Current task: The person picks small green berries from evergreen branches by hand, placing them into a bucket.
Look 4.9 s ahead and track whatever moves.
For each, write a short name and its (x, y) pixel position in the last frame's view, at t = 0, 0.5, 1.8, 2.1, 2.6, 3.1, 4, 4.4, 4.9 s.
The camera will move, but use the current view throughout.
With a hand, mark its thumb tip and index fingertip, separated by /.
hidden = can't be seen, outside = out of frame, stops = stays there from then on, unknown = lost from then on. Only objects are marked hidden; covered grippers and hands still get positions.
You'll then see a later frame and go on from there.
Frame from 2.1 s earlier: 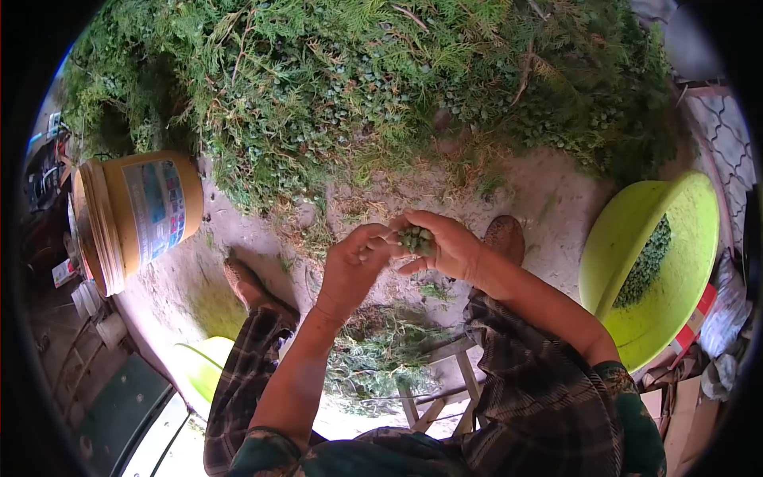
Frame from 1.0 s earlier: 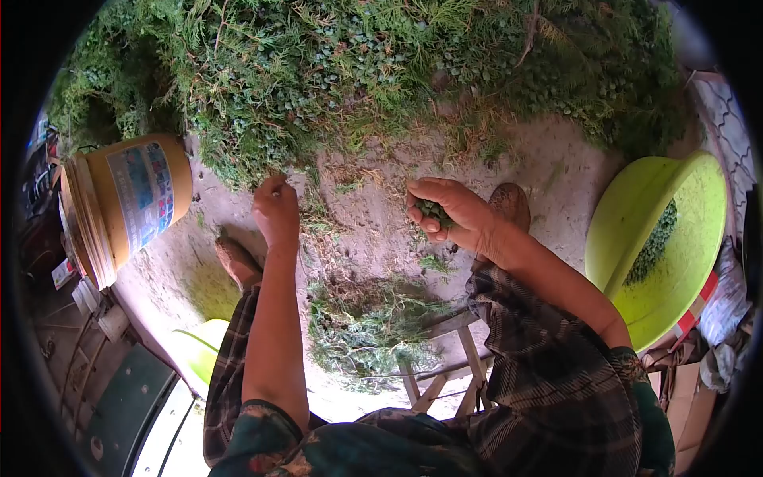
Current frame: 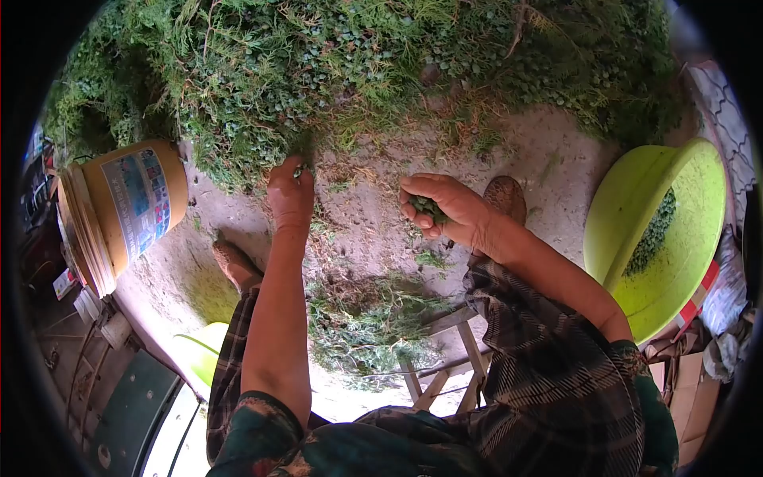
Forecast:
handful of green berries: (427, 209) (420, 192) (426, 197) (432, 217) (444, 194) (431, 194) (440, 194) (442, 195) (445, 183)
left hand: (303, 170)/(297, 159) (386, 190)/(382, 174) (401, 172)/(401, 174) (348, 167)/(350, 170) (326, 102)/(316, 99) (396, 180)/(396, 168) (305, 130)/(295, 122) (307, 121)/(307, 119) (316, 115)/(331, 95)
right hand: (406, 180)/(409, 201) (420, 160)/(399, 177) (419, 171)/(402, 181) (416, 192)/(412, 207) (437, 165)/(423, 182) (431, 163)/(413, 178) (433, 166)/(419, 183) (436, 166)/(422, 182) (437, 152)/(424, 167)

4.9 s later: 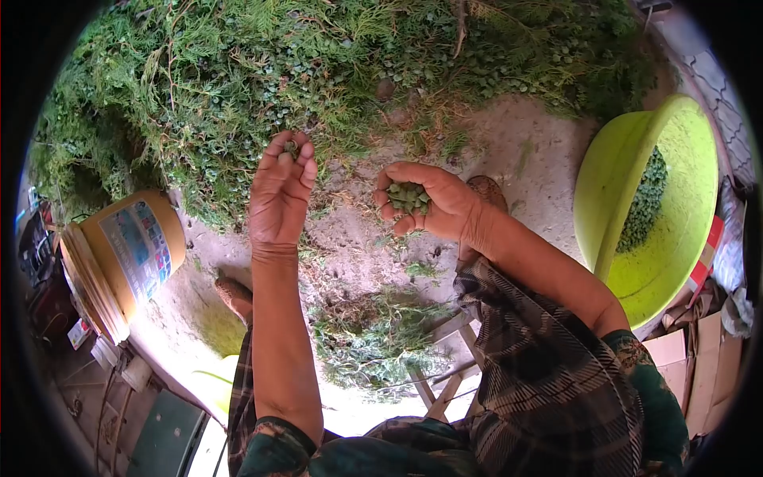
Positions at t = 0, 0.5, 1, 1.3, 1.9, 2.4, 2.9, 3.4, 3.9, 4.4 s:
handful of green berries: (408, 198) (390, 201) (397, 200) (398, 204) (398, 210) (399, 207) (398, 206) (414, 206) hidden hidden
left hand: (275, 156)/(287, 134) (382, 225)/(368, 171) (379, 219)/(378, 204) (387, 219)/(387, 196) (385, 215)/(381, 209) (371, 198)/(372, 203) (371, 198)/(374, 204) (352, 193)/(360, 196) (363, 240)/(369, 244) (288, 180)/(279, 177)
right hand: (395, 169)/(385, 186) (378, 172)/(368, 187) (390, 170)/(371, 184) (387, 172)/(368, 185) (385, 180)/(367, 192) (388, 178)/(372, 194) (390, 164)/(369, 191) (393, 171)/(386, 180) (723, 217)/(717, 218) (569, 214)/(561, 198)

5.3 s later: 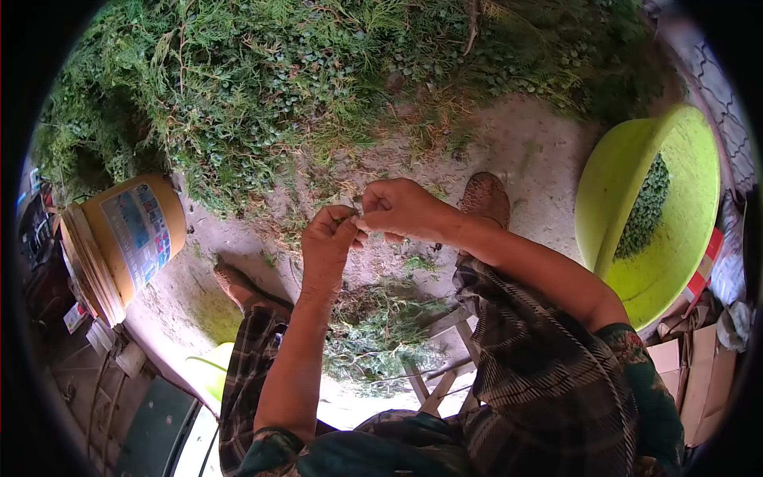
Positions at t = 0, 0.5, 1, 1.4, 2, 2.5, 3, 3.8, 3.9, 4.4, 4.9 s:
handful of green berries: hidden hidden (386, 207) (382, 211) hidden hidden (398, 212) (399, 212) (399, 212) (400, 205) (406, 209)
left hand: (354, 216)/(355, 213) (361, 229)/(362, 226) (368, 219)/(369, 224) (365, 252)/(365, 245) (314, 197)/(311, 192) (327, 191)/(325, 191) (268, 177)/(255, 175) (286, 152)/(274, 154) (291, 152)/(281, 155) (320, 183)/(316, 177) (305, 185)/(302, 184)
right hand: (361, 221)/(366, 215) (373, 210)/(365, 207) (374, 223)/(375, 219) (385, 204)/(375, 214) (381, 203)/(379, 210) (377, 201)/(376, 207) (390, 191)/(385, 207) (390, 189)/(382, 207) (390, 190)/(382, 208) (391, 179)/(380, 195) (389, 187)/(391, 205)

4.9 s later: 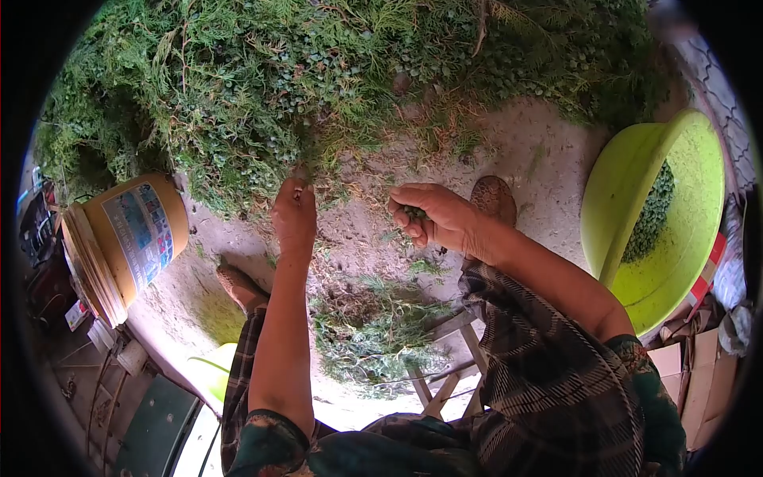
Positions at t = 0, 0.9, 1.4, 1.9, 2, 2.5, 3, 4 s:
left hand: (310, 187)/(306, 186) (284, 159)/(280, 154) (314, 165)/(310, 155) (306, 171)/(297, 171) (341, 190)/(331, 183) (320, 141)/(316, 133) (300, 163)/(289, 155) (295, 181)/(266, 172)
right hand: (396, 190)/(397, 209) (397, 188)/(395, 206) (397, 186)/(392, 204) (394, 188)/(388, 205) (394, 182)/(383, 199) (399, 182)/(391, 199) (406, 181)/(399, 204) (401, 180)/(396, 203)

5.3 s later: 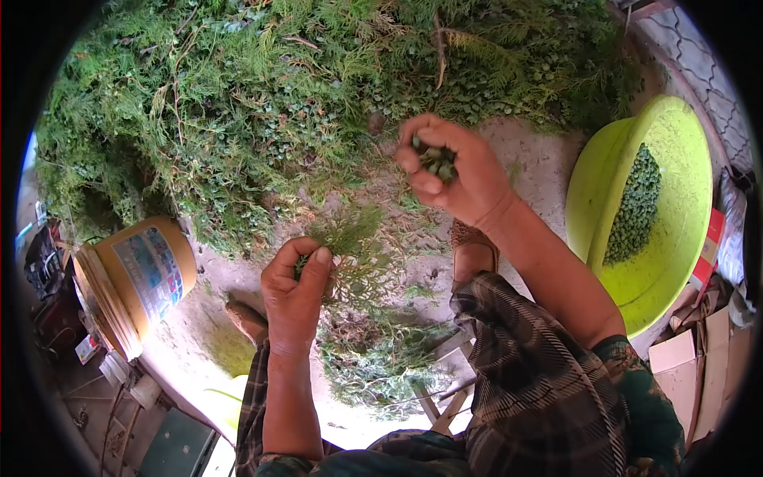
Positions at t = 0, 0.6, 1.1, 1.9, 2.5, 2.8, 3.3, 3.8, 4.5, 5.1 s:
handful of green berries: (435, 160) (378, 206) hidden hidden hidden hidden hidden hidden hidden hidden
feathery evergreen sprig: (346, 253) (356, 253) (332, 262) (363, 265) (324, 277) (337, 259) (335, 250) (384, 254) (366, 247) (359, 246)
few green berries: hidden hidden hidden hidden (467, 240) (440, 222) (689, 181) hidden hidden hidden
left hand: (325, 251)/(324, 249) (347, 266)/(343, 267) (311, 273)/(306, 266) (356, 295)/(343, 283) (311, 294)/(297, 292) (319, 268)/(314, 274) (315, 256)/(316, 265) (354, 269)/(351, 273) (366, 260)/(360, 268) (359, 264)/(354, 275)
right hand: (418, 139)/(407, 147) (368, 227)/(366, 222) (659, 146)/(657, 132) (367, 317)/(355, 268) (455, 212)/(440, 220) (456, 177)/(412, 203) (669, 195)/(677, 178) (406, 263)/(412, 263) (425, 276)/(390, 252) (404, 276)/(404, 280)

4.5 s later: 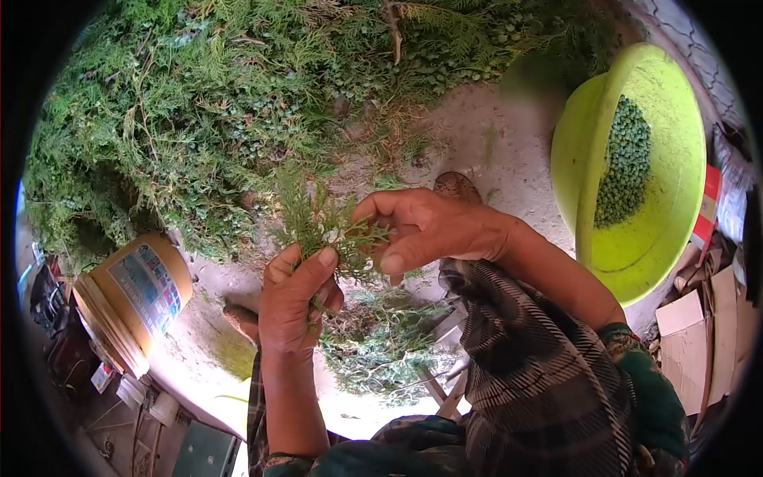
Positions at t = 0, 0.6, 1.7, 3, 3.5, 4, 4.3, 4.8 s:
feathery evergreen sprig: (324, 233) (321, 233) (388, 334) stops
left hand: (328, 246)/(324, 255) (323, 251)/(321, 263) (254, 217)/(250, 208) (261, 233)/(258, 229) (287, 235)/(281, 232) (257, 204)/(255, 202) (262, 216)/(260, 215) (272, 223)/(272, 220)
right hand: (383, 256)/(354, 235) (369, 258)/(373, 263) (380, 195)/(381, 213) (346, 217)/(350, 238) (346, 217)/(351, 238) (350, 223)/(351, 242) (358, 213)/(368, 213) (359, 211)/(364, 207)

